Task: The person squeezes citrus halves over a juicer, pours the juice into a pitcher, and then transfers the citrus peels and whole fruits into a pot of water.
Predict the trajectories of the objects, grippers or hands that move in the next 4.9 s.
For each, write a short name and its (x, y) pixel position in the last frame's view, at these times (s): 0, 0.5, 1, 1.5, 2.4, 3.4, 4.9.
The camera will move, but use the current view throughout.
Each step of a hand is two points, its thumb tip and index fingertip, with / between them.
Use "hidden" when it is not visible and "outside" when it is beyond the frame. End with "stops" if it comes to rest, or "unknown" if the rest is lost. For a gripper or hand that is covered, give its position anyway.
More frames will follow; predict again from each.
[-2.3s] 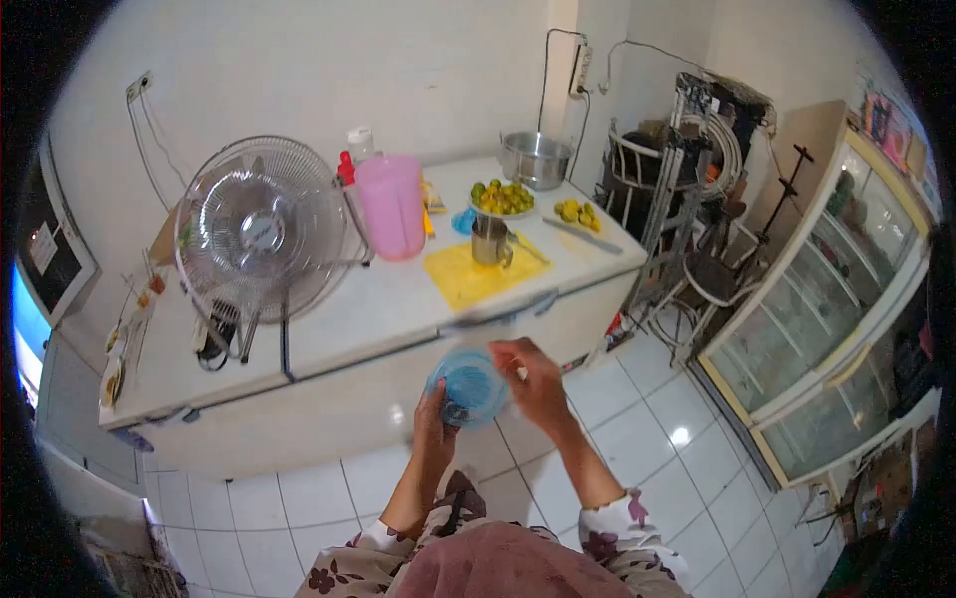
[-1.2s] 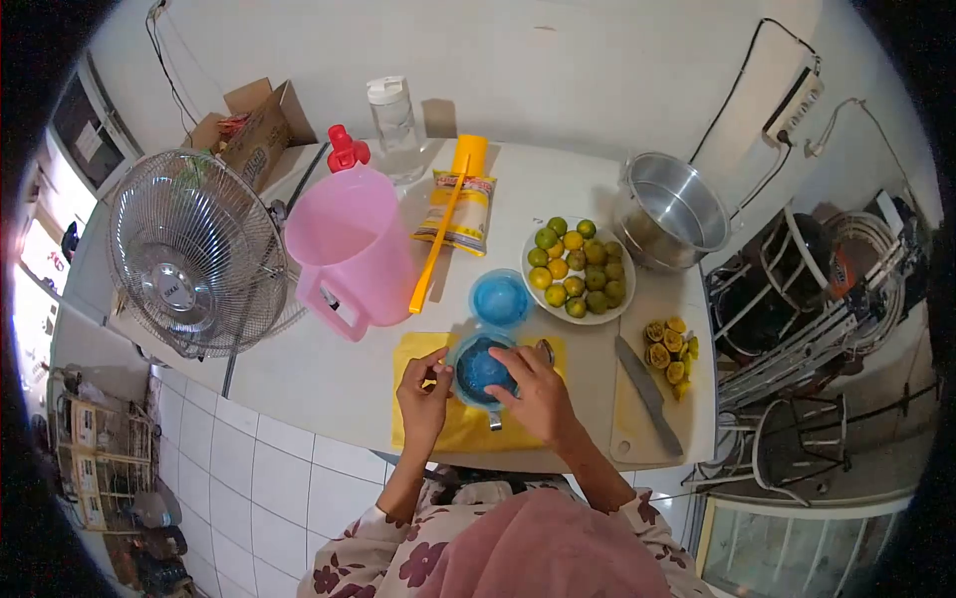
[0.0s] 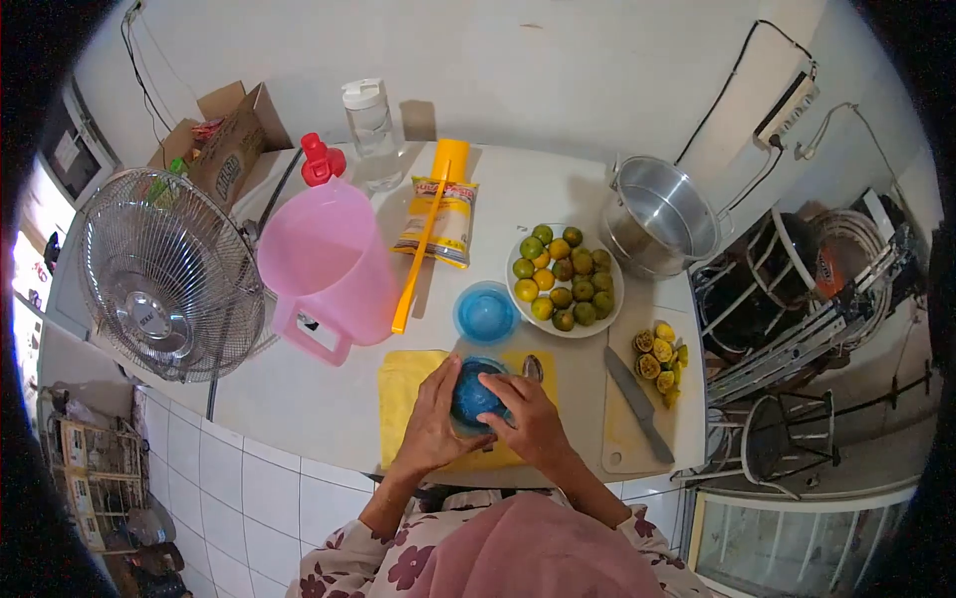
yellowish citrus half: hidden hidden (581, 257) (580, 308) (466, 394) (465, 395) (491, 391)
left hand: (490, 438)/(458, 359) (496, 438)/(450, 357) (493, 438)/(449, 358) (495, 440)/(449, 358) (488, 437)/(425, 355) unknown
right hand: (484, 417)/(485, 376) (601, 264)/(604, 263) (576, 262)/(577, 243) (598, 305)/(583, 291) (480, 413)/(463, 390) (477, 408)/(462, 386) (494, 393)/(497, 379)

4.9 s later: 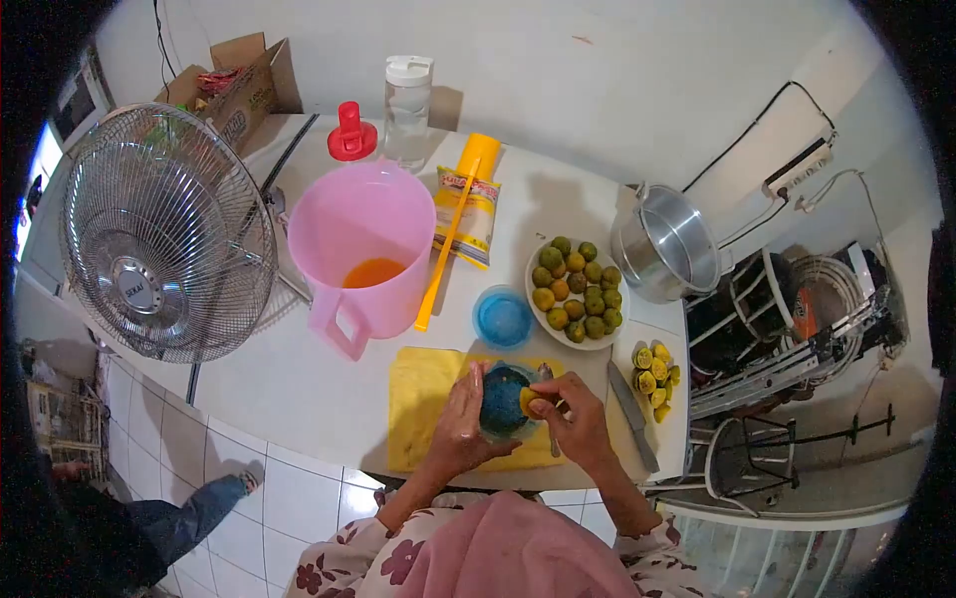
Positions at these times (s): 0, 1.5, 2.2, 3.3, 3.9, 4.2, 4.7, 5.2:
yellowish citrus half: (532, 401) (511, 400) (537, 394) (507, 397) (516, 403) (536, 397) (514, 401) (510, 399)
right hand: (534, 402)/(537, 389) (510, 406)/(510, 394) (534, 395)/(531, 387) (518, 424)/(503, 396) (514, 409)/(515, 396) (540, 407)/(541, 385) (530, 419)/(513, 405) (527, 426)/(505, 398)

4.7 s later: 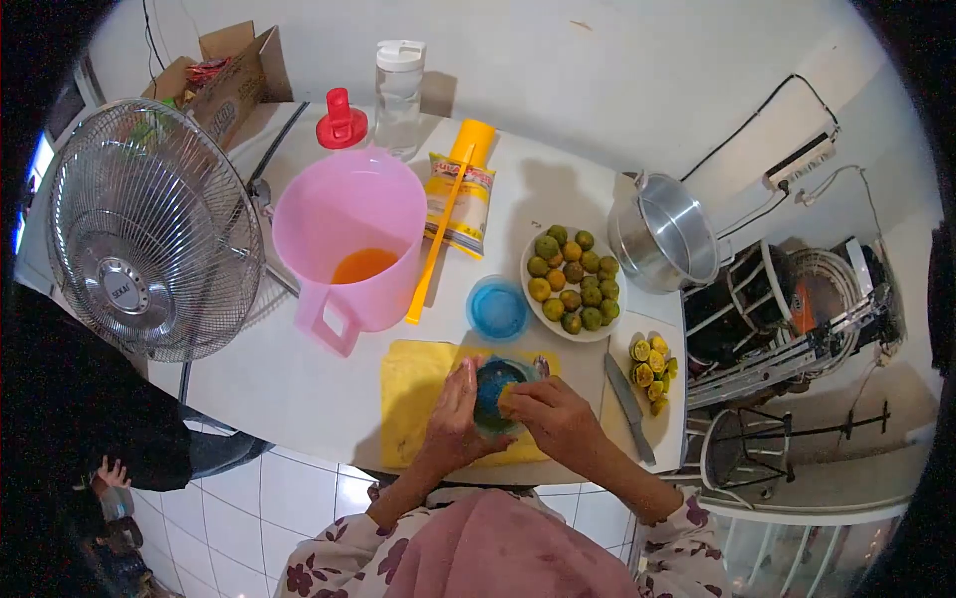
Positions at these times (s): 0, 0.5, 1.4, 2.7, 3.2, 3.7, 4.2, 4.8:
yellowish citrus half: (509, 399) (505, 399) (510, 395) (508, 396) (670, 397) stops
right hand: (526, 417)/(509, 402) (522, 423)/(500, 395) (515, 418)/(505, 399) (514, 410)/(513, 400) (681, 398)/(679, 388) (674, 393)/(676, 393) (638, 307)/(638, 301) (602, 266)/(608, 256)

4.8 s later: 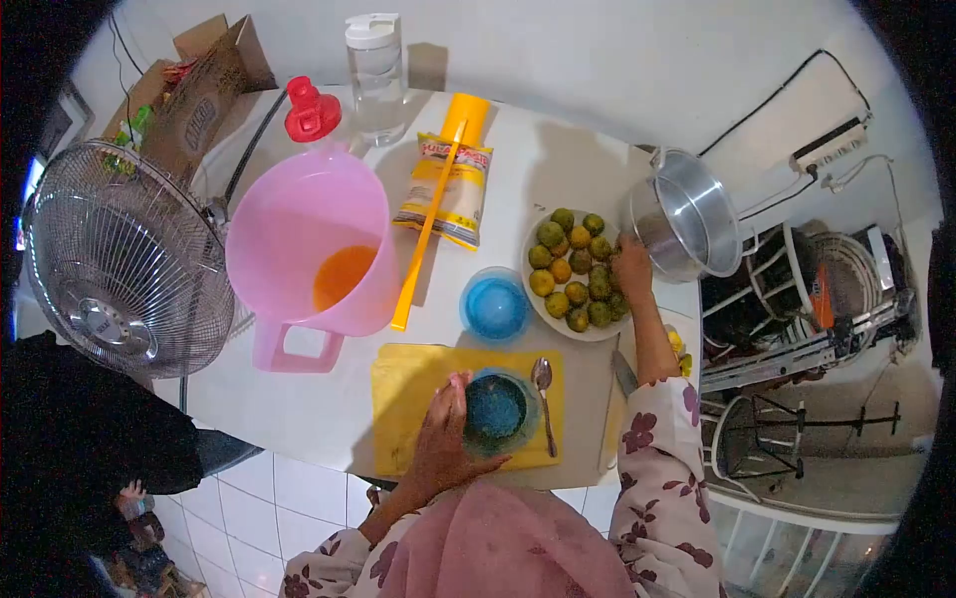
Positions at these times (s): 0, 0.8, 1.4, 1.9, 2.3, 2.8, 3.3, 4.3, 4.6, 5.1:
green citrus half: (618, 256) (502, 423) (501, 419) (498, 416) (499, 417) (495, 420) stops
right hand: (613, 253)/(620, 243) (510, 446)/(498, 418) (523, 453)/(495, 421) (518, 444)/(488, 415) (504, 441)/(486, 415) (489, 428)/(493, 411) (491, 430)/(497, 416) (515, 444)/(492, 416) (502, 437)/(488, 415) (497, 437)/(488, 422)

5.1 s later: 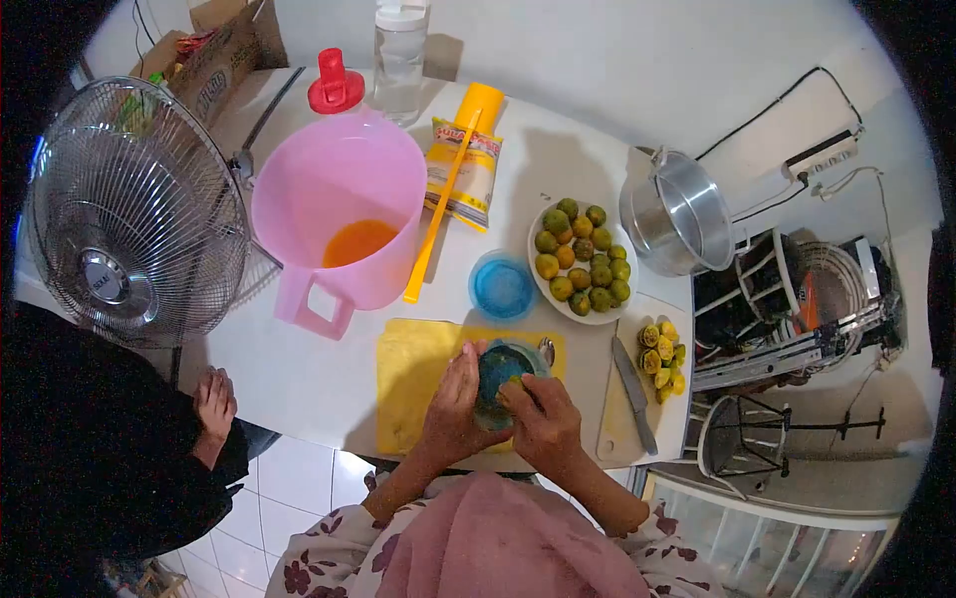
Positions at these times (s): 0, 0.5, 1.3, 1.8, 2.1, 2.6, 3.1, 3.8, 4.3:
green citrus half: (511, 392) (520, 385) (521, 374) (522, 369) (522, 378) (513, 391) (504, 396) (512, 387) (537, 379)
right hand: (512, 405)/(505, 388) (528, 404)/(522, 386) (498, 405)/(495, 381) (520, 374)/(526, 361) (521, 388)/(527, 371) (529, 414)/(514, 393) (524, 427)/(501, 397) (518, 409)/(503, 399) (541, 391)/(546, 372)

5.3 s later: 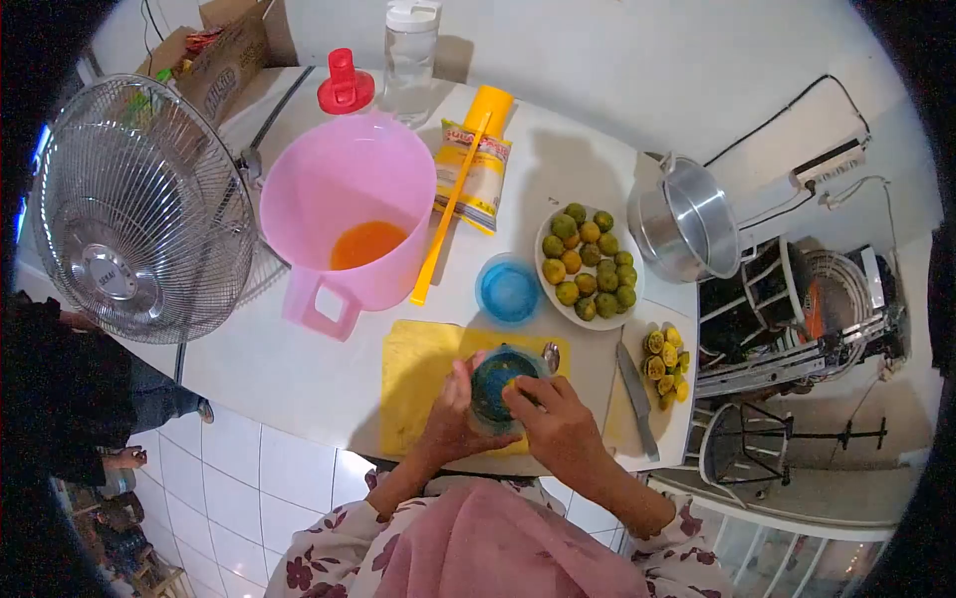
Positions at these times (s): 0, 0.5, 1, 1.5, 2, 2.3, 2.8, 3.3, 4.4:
green citrus half: (512, 392) (517, 382) (521, 397) (520, 405) (516, 394) (520, 392) (612, 401) (671, 385) (692, 393)
left hand: (516, 431)/(461, 353) (514, 431)/(471, 359) (516, 433)/(466, 356) (518, 432)/(465, 356) (517, 430)/(468, 353) (516, 431)/(469, 354) (523, 440)/(484, 357) (516, 442)/(480, 359) (462, 385)/(462, 385)
right hand: (523, 417)/(509, 395) (518, 414)/(507, 393) (522, 408)/(520, 395) (524, 416)/(521, 402) (519, 415)/(511, 393) (520, 411)/(518, 393) (624, 399)/(617, 380) (676, 376)/(687, 370) (549, 377)/(548, 373)

